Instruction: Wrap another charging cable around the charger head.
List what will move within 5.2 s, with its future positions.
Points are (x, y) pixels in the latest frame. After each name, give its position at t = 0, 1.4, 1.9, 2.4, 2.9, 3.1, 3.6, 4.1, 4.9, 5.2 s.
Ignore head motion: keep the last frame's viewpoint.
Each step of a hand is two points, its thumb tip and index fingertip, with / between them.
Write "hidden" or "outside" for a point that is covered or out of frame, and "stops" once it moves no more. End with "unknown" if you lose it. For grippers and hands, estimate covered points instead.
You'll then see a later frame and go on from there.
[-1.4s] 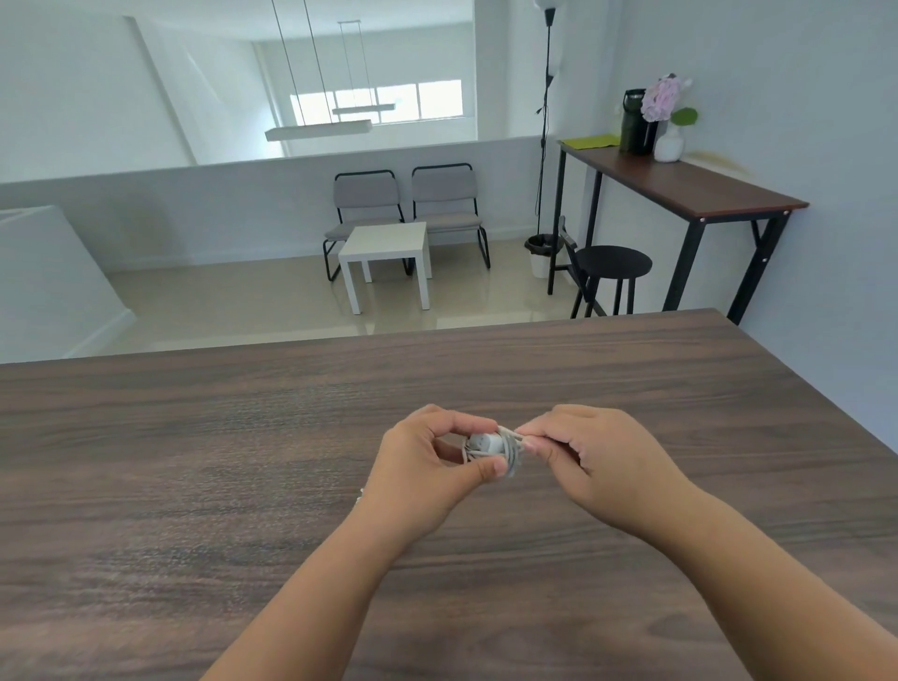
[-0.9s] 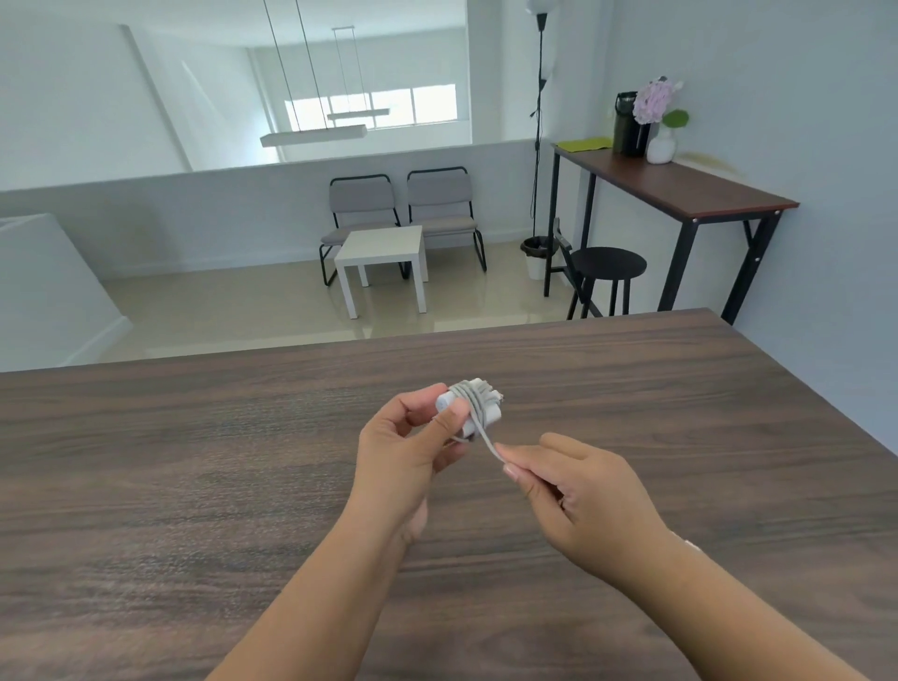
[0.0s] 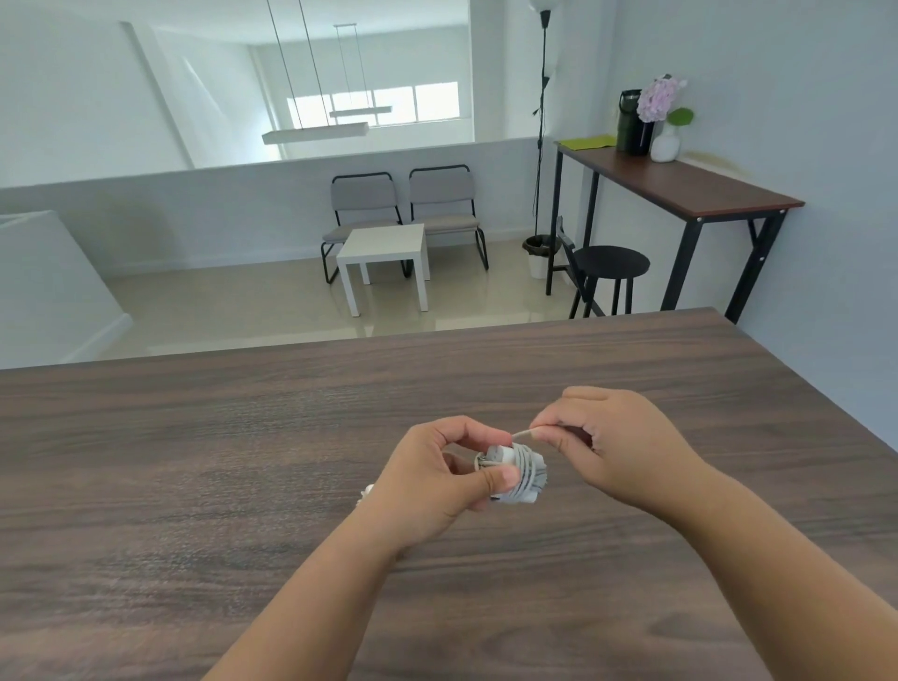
white charger with coiled cable: (514, 473) (502, 415) (519, 473) (489, 420) (491, 412) (495, 410) (493, 402) (486, 409) (492, 431) (501, 437)
left hand: (516, 474)/(510, 448) (478, 407)/(497, 396) (514, 472)/(509, 446) (491, 429)/(473, 409) (489, 423)/(458, 411) (505, 417)/(484, 375) (505, 429)/(482, 409) (491, 416)/(473, 389) (488, 430)/(482, 401) (502, 438)/(487, 414)
right hand: (538, 425)/(529, 432) (528, 448)/(506, 443) (536, 435)/(534, 444) (529, 431)/(518, 426) (537, 424)/(518, 408) (544, 410)/(528, 399) (536, 399)/(540, 375) (531, 415)/(521, 401) (529, 438)/(531, 433) (536, 447)/(566, 423)

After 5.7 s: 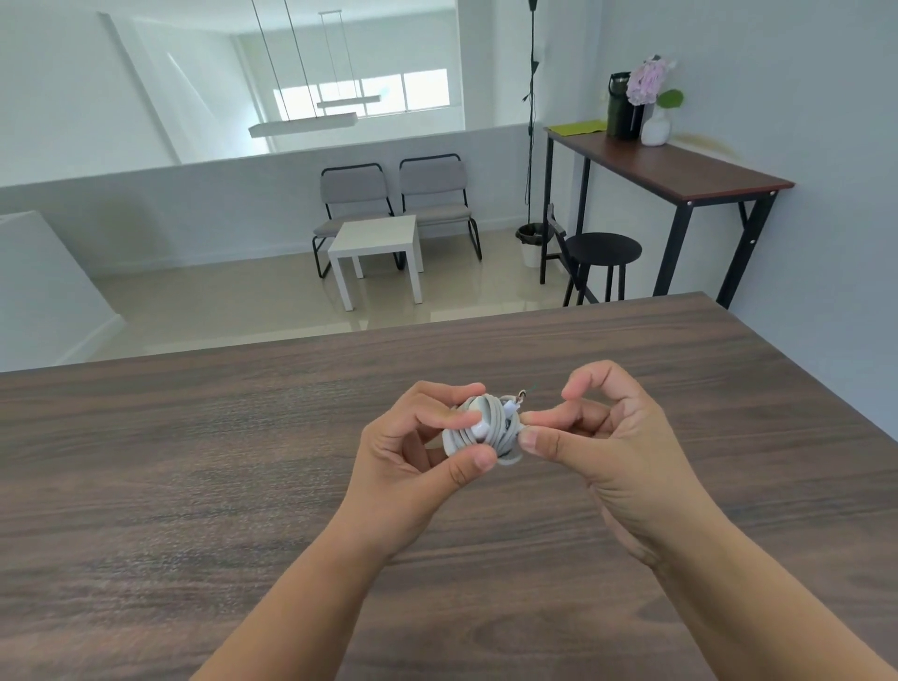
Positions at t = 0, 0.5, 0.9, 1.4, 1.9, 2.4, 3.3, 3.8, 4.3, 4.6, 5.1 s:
white charger with coiled cable: (484, 428) (486, 424) (485, 417) (475, 410) (478, 418) (480, 427) (496, 416) stops
left hand: (490, 447)/(478, 417) (489, 433)/(475, 407) (498, 437)/(471, 394) (484, 426)/(459, 392) (468, 414)/(466, 397) (475, 418)/(480, 408) (500, 417)/(497, 407) (498, 427)/(504, 413) (484, 418)/(488, 399) (492, 417)/(495, 395) (506, 410)/(500, 390)
right hand: (529, 444)/(562, 397) (520, 436)/(556, 392) (529, 428)/(517, 410) (520, 420)/(531, 387) (516, 429)/(505, 416) (515, 427)/(503, 425) (513, 428)/(526, 429) (507, 436)/(518, 440) (525, 428)/(535, 412) (514, 434)/(527, 409) (518, 439)/(523, 420)

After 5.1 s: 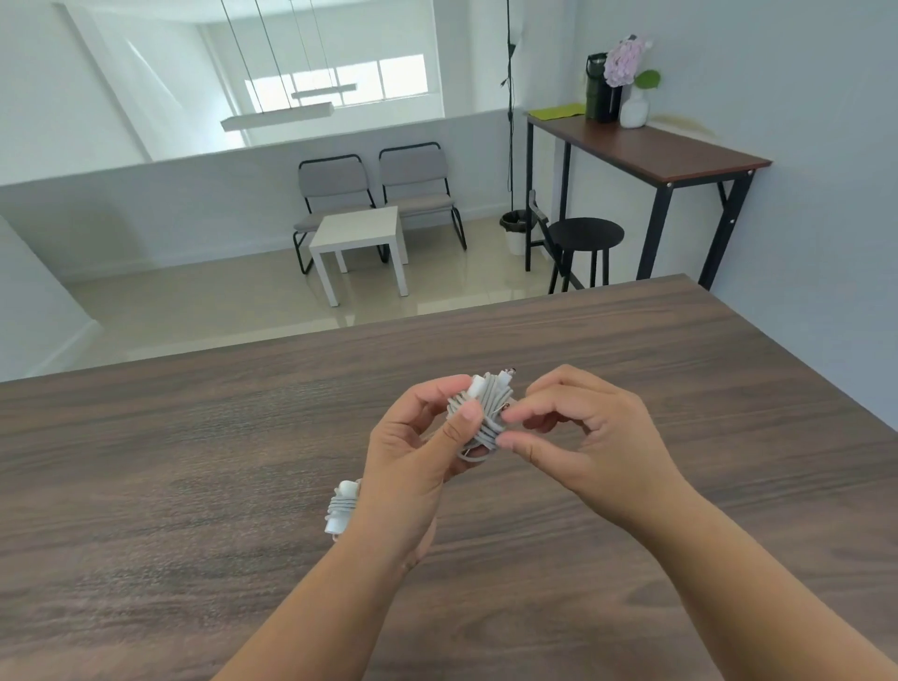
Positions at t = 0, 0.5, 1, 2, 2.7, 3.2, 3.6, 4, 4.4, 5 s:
white charger with coiled cable: (480, 414) (458, 391) (467, 404) (480, 408) (491, 434) (483, 443) (479, 433) (485, 435) (490, 440) (494, 435)
left hand: (484, 406)/(478, 386) (471, 420)/(440, 384) (492, 436)/(466, 396) (506, 437)/(480, 381) (512, 456)/(494, 402) (508, 472)/(488, 414) (491, 448)/(480, 399) (496, 449)/(487, 400) (488, 437)/(489, 396) (509, 455)/(502, 402)
right hand: (498, 435)/(503, 415) (481, 434)/(483, 405) (478, 418)/(482, 426) (500, 417)/(497, 439) (522, 435)/(502, 405) (509, 475)/(495, 435) (488, 467)/(483, 410) (498, 464)/(489, 419) (503, 450)/(482, 410) (517, 427)/(505, 396)

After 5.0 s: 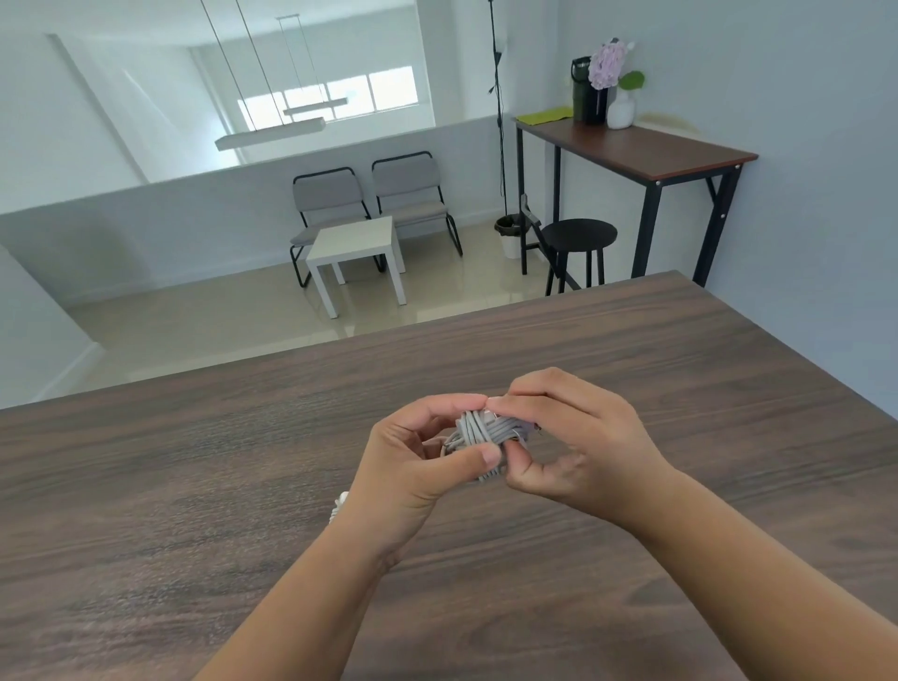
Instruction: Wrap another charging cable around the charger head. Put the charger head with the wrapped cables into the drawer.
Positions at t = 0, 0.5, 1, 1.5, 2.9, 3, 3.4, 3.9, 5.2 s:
white charger with coiled cable: (485, 440) (488, 448) (493, 466) (471, 437) (411, 532) (409, 531) (398, 541) (263, 619) (200, 669)
white charger with coiled cable: (340, 507) (340, 507) (340, 507) (340, 507) (351, 526) (355, 532) (330, 567) (173, 668) outside
left hand: (500, 458)/(492, 406) (513, 481)/(491, 420) (516, 504)/(499, 436) (471, 454)/(454, 413) (382, 585)/(369, 479) (380, 578)/(375, 483) (358, 602)/(345, 527) outside/(185, 622) outside
right hand: (509, 431)/(495, 401) (519, 449)/(511, 436) (522, 468)/(525, 471) (500, 438)/(485, 398) (408, 551)/(402, 491) (408, 588)/(393, 503) (393, 580)/(375, 525) (229, 670)/(230, 605) outside

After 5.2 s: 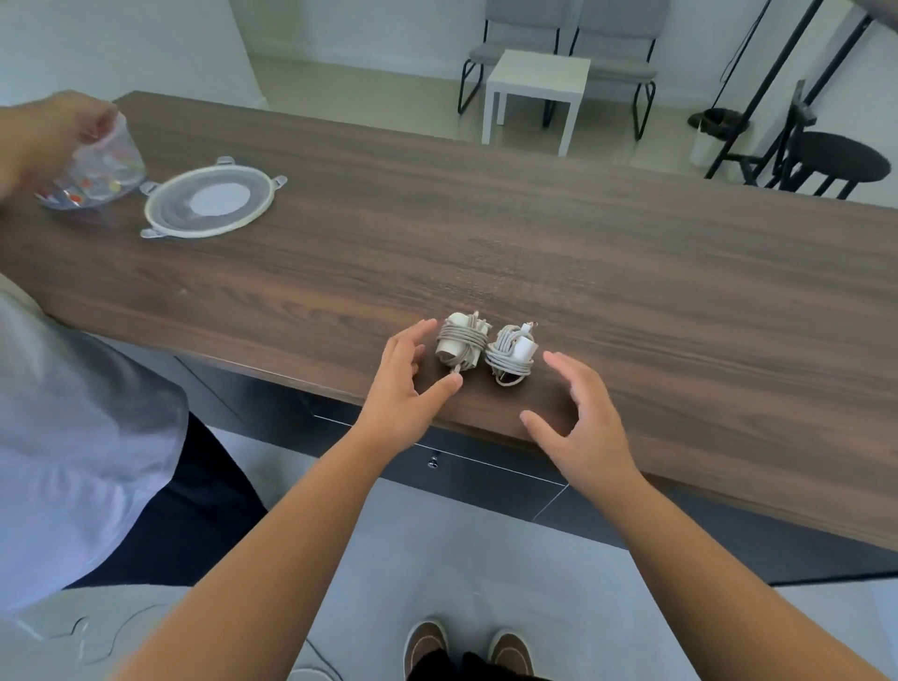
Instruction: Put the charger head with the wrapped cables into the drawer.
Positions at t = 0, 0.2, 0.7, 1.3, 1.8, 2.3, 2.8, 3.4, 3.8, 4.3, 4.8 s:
dark drawer with white interior: (435, 468) (435, 468) (435, 468) (436, 465) (437, 464) (426, 488) (415, 517) (413, 526) stops
left hand: (456, 376)/(438, 323) (420, 414)/(419, 382) (417, 501)/(417, 496) (446, 465)/(442, 467) (445, 443)/(442, 460) (441, 463)/(433, 487) (433, 499)/(419, 516) (407, 492)/(398, 483) (470, 468)/(473, 459) (474, 328)/(440, 314) (486, 348)/(471, 338)
right hand: (526, 414)/(542, 359) (527, 485)/(508, 477) (508, 493)/(509, 460) (516, 470)/(524, 461) (517, 465)/(520, 457) (520, 463)/(524, 461) (525, 474)/(534, 459) (515, 497)/(506, 469) (550, 414)/(536, 396) (496, 346)/(531, 321) (509, 360)/(533, 335)

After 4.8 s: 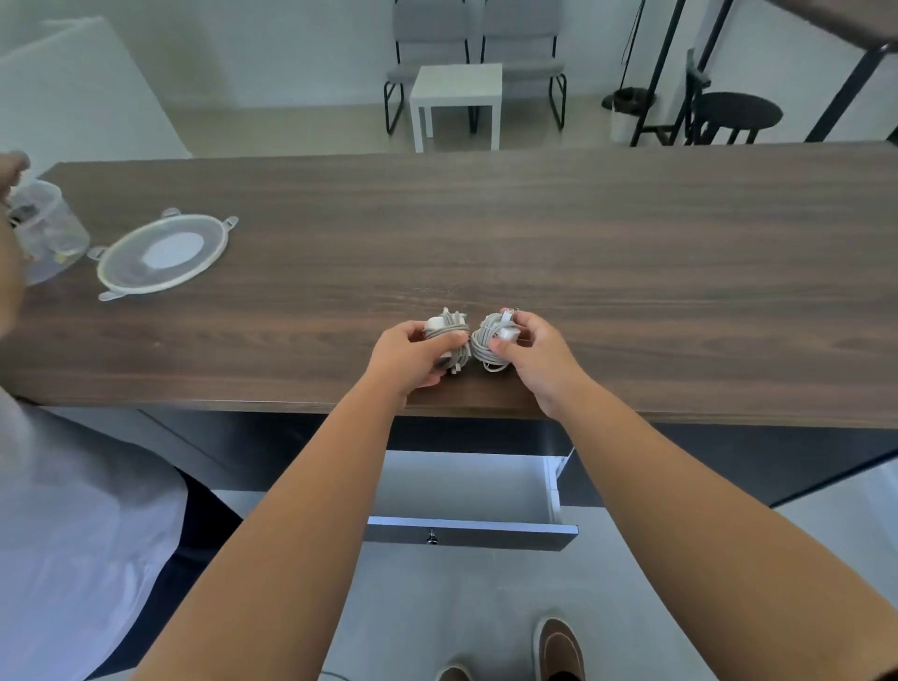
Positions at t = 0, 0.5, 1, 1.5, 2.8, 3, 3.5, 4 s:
white charger with coiled cable: (495, 340) (497, 388) (526, 499) (526, 488) (515, 509) (515, 509) (515, 509) hidden
white charger with coiled cable: (448, 340) (444, 384) (436, 504) (476, 487) (494, 508) (494, 508) (494, 508) hidden
dark drawer with white interior: (432, 535) (432, 535) (432, 535) (432, 535) (432, 535) (432, 532) (426, 497) (436, 465)
left hand: (466, 332)/(450, 327) (449, 388)/(453, 374) (441, 507)/(438, 495) (490, 493)/(477, 483) (463, 505)/(469, 503) (448, 530)/(451, 529) (431, 474)/(440, 496) (422, 437)/(440, 454)
right hand: (490, 339)/(506, 313) (500, 391)/(501, 361) (524, 496)/(523, 480) (516, 484)/(520, 472) (558, 509)/(547, 496) (559, 550)/(551, 539) (547, 497)/(543, 493) (554, 447)/(548, 447)

